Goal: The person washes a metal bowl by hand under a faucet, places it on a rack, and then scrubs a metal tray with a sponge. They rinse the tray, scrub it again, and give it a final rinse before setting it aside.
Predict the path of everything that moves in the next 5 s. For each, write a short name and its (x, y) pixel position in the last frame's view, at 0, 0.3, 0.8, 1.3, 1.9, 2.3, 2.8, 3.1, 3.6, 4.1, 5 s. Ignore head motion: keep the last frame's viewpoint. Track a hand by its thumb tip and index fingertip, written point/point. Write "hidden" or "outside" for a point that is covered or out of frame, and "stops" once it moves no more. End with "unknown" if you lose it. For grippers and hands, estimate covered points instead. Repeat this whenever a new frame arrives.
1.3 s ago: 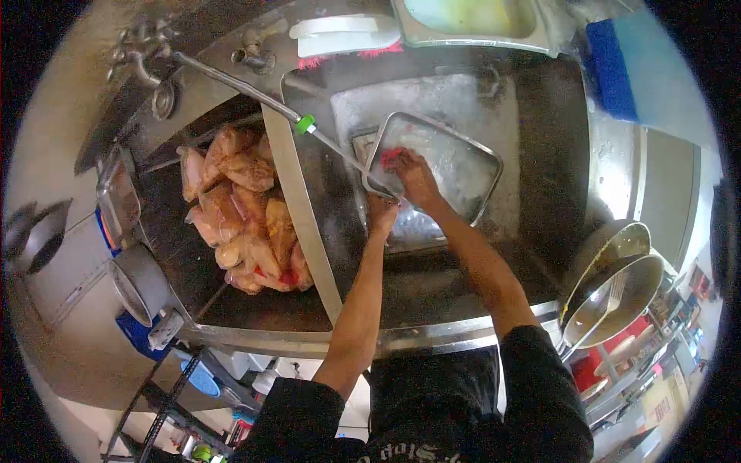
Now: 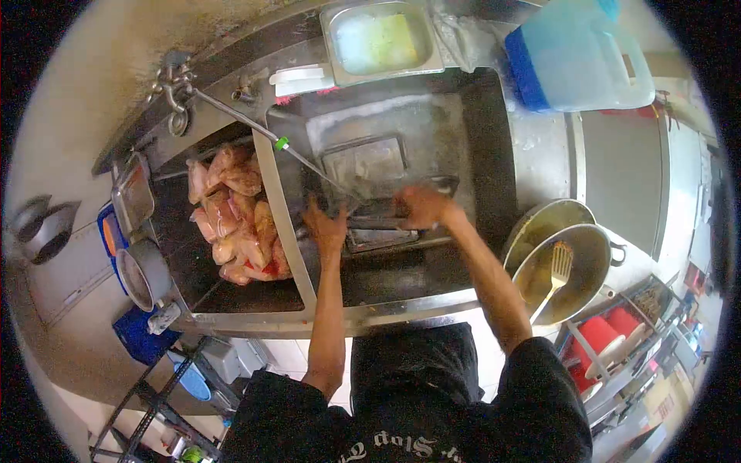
rectangular metal tray: (384, 212) (391, 200) (349, 197) (351, 183) (358, 160) (357, 199) (346, 192) (353, 184) (357, 204) (366, 174) (383, 201)
red scrubbing sponge: (401, 208) (359, 123) (328, 165) (356, 151) (387, 207) (376, 197) (360, 181) (388, 39) (397, 37) stops
left hand: (337, 200)/(319, 194) (360, 187)/(359, 203) (330, 183)/(340, 192) (317, 176)/(330, 176) (323, 171)/(334, 170) (321, 204)/(334, 224) (323, 190)/(330, 212) (322, 181)/(327, 190) (313, 204)/(329, 203) (322, 162)/(341, 163) (336, 193)/(343, 194)
right hand: (399, 224)/(396, 200) (352, 151)/(357, 133) (322, 171)/(323, 159) (332, 158)/(332, 147) (387, 197)/(406, 186) (366, 141)/(372, 149) (331, 151)/(342, 154) (331, 53)/(345, 35) (316, 172)/(318, 155) (369, 134)/(377, 138) (344, 198)/(338, 174)

